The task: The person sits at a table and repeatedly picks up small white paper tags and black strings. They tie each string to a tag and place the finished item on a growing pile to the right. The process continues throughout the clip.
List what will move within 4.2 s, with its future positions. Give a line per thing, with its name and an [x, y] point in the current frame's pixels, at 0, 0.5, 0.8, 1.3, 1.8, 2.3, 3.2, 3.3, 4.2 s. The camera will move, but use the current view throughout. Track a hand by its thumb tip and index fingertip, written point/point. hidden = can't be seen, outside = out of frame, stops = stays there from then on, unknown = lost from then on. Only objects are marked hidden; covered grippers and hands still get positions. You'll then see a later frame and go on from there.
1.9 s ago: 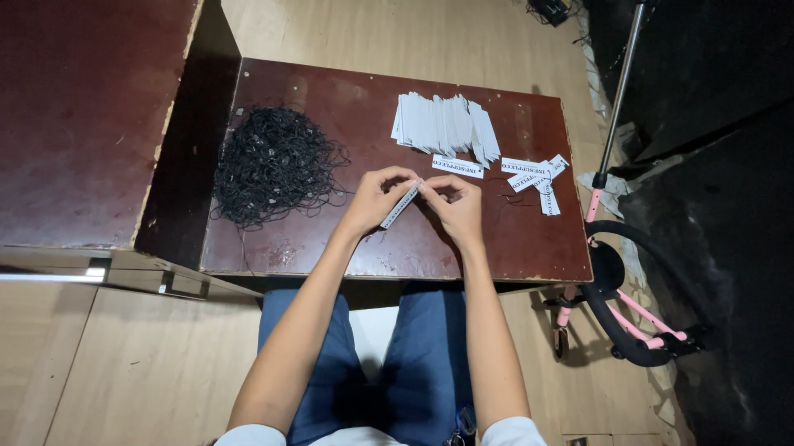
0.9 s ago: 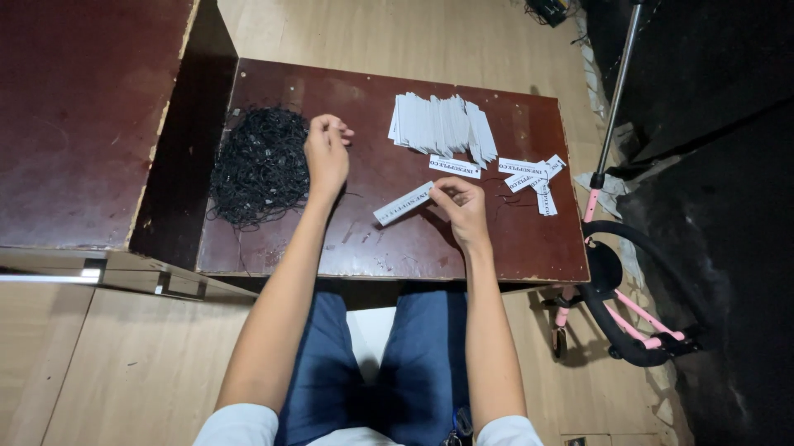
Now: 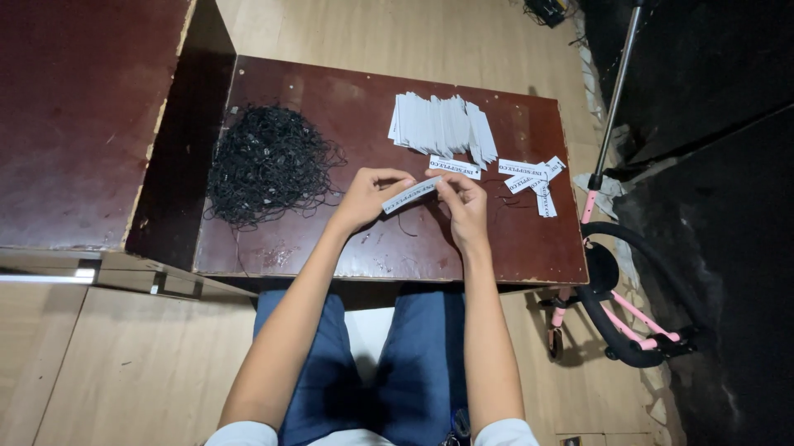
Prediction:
white paper tag: [412, 195] [417, 200] [411, 184] [462, 186] [502, 195] [509, 192] stops
black string: [404, 225] [407, 227] [408, 222] [439, 206] [465, 193] [467, 194] [472, 195] [472, 195] hidden
left hand: [413, 183]/[417, 175] [420, 201]/[426, 185] [411, 186]/[408, 175] [376, 163]/[383, 153] [378, 166]/[389, 165] [351, 168]/[352, 165] [330, 147]/[327, 145] [328, 147]/[327, 143] [385, 178]/[388, 175]
right hand: [435, 180]/[436, 181] [433, 177]/[438, 175] [413, 181]/[415, 176] [462, 195]/[474, 179] [494, 206]/[500, 203] [456, 189]/[461, 180] [375, 183]/[371, 175] [355, 183]/[349, 171] [437, 166]/[438, 163]

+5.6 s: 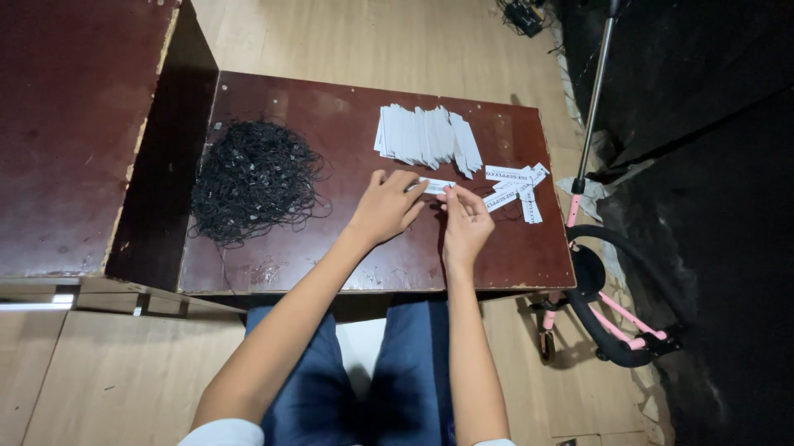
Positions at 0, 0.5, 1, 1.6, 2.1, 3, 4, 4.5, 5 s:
white paper tag: [434, 186] [389, 201] [387, 208] [387, 200] [387, 202] [381, 193] [377, 221] [368, 223] [341, 173]
black string: [437, 204] [423, 207] [423, 209] [408, 201] [413, 201] [404, 189] [355, 242] [353, 243] [329, 166]
left hand: [420, 204]/[425, 188] [390, 211]/[383, 201] [388, 222]/[376, 214] [391, 210]/[389, 190] [391, 210]/[392, 191] [393, 194]/[397, 180] [388, 198]/[397, 190] [359, 164]/[364, 160] [318, 134]/[325, 130]
right hand: [449, 191]/[455, 185] [447, 190]/[448, 184] [453, 190]/[453, 185] [415, 198]/[413, 195] [421, 194]/[417, 191] [408, 185]/[409, 180] [395, 200]/[399, 192] [394, 207]/[391, 202] [406, 201]/[403, 200]

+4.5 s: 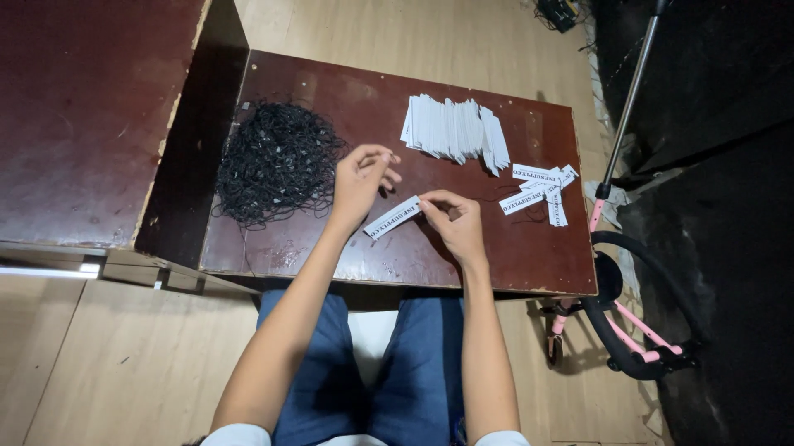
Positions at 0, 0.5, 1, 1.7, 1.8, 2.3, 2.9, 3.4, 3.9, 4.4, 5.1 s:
white paper tag: [393, 217] [368, 165] [352, 151] [418, 182] [421, 190] [419, 197] [408, 185] [417, 194] [439, 182] [531, 180] [531, 189]
black string: [375, 235] [355, 156] [382, 151] [403, 168] [406, 171] [423, 184] [412, 177] [421, 185] [427, 197] [500, 191] hidden
left hand: [387, 156]/[392, 152] [347, 123]/[354, 119] [384, 174]/[382, 169] [417, 178]/[419, 175] [420, 173]/[424, 172] [417, 177]/[413, 166] [398, 166]/[395, 157] [415, 174]/[412, 160] [382, 168]/[387, 167] [380, 183]/[378, 171] [376, 184]/[377, 181]
right hand: [419, 202]/[417, 197] [432, 197]/[429, 196] [430, 193]/[431, 186] [421, 198]/[434, 163] [425, 195]/[426, 171] [427, 194]/[421, 191] [424, 197]/[423, 193] [422, 194]/[421, 187] [444, 191]/[445, 186] [533, 190]/[537, 185] [416, 176]/[422, 178]

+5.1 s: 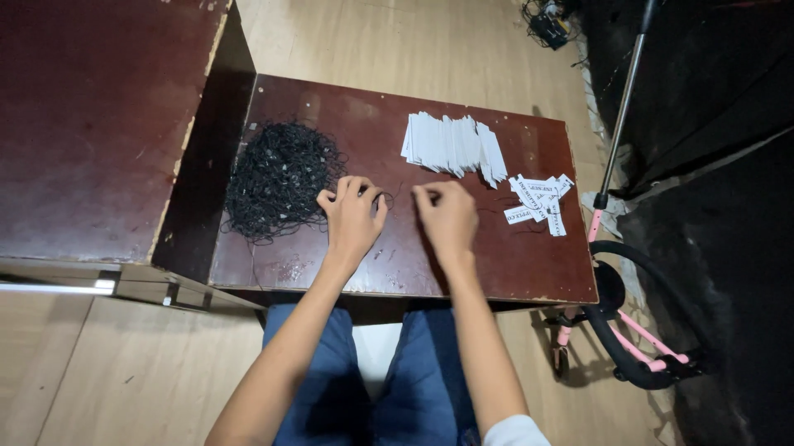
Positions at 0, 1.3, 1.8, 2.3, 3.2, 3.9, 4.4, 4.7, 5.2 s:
white paper tag: hidden hidden hidden hidden hidden hidden [416, 142] [408, 158] [412, 186]
black string: [386, 198] [463, 224] [446, 219] [454, 226] [452, 225] [461, 221] stops
left hand: [378, 198]/[380, 195] [361, 197]/[364, 192] [365, 194]/[377, 178] [447, 182]/[460, 172] [451, 174]/[452, 174] [430, 170]/[435, 167] [410, 151]/[414, 144] [408, 181]/[402, 173] [394, 190]/[378, 159]
right hand: [417, 190]/[422, 192] [506, 187]/[501, 200] [457, 203]/[453, 202] [471, 207]/[469, 206] [470, 207]/[466, 206] [486, 207]/[484, 204] [499, 218]/[494, 217] [499, 217]/[495, 214] [491, 213]/[489, 213]

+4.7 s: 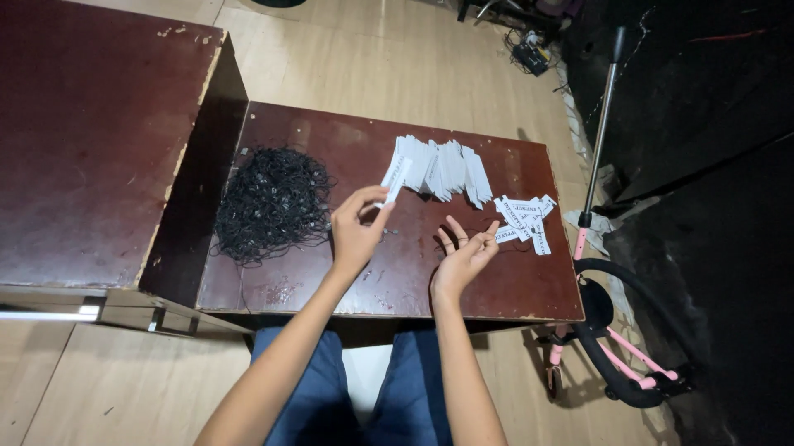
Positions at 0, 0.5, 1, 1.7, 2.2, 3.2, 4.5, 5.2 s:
white paper tag: [395, 181] [399, 207] [390, 231] [397, 243] [408, 235] [399, 295] [515, 234] [521, 221]
black string: [455, 243] [453, 241] [426, 230] [410, 226] [406, 223] [386, 240] [481, 233] hidden
left hand: [395, 202]/[390, 195] [382, 212]/[366, 182] [395, 219]/[397, 204] [399, 223]/[412, 216] [404, 229]/[407, 218] [355, 193]/[361, 193] [377, 212]/[379, 217] [361, 215]/[363, 214]
right hand: [484, 237]/[480, 234] [477, 233]/[474, 233] [422, 222]/[420, 225] [408, 225]/[409, 227] [408, 227]/[409, 227] [407, 266]/[409, 257] [527, 212]/[536, 205] [512, 210]/[511, 205]

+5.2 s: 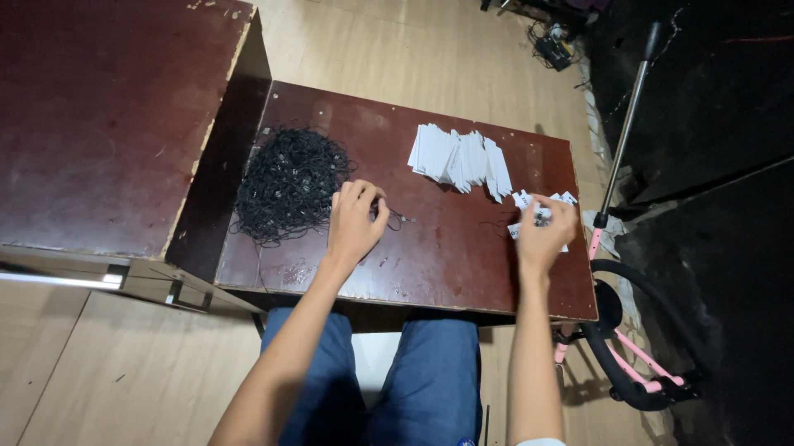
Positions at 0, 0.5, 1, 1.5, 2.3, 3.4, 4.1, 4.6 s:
white paper tag: hidden hidden hidden hidden hidden [444, 144] [420, 237] [420, 237]
black string: [397, 218] [397, 213] [423, 210] [416, 208] [412, 223] [445, 222] [439, 215] [438, 214]
left hand: [381, 202]/[383, 200] [387, 216]/[390, 207] [393, 211]/[397, 211] [389, 203]/[392, 201] [408, 222]/[407, 223] [426, 156]/[423, 153] [434, 212]/[437, 204] [431, 208]/[437, 204]
right hand: [533, 205]/[533, 200] [404, 221]/[404, 215] [450, 205]/[450, 203] [472, 226]/[486, 210] [415, 225]/[413, 220] [465, 211]/[465, 208] [436, 216]/[438, 215] [434, 217]/[436, 216]

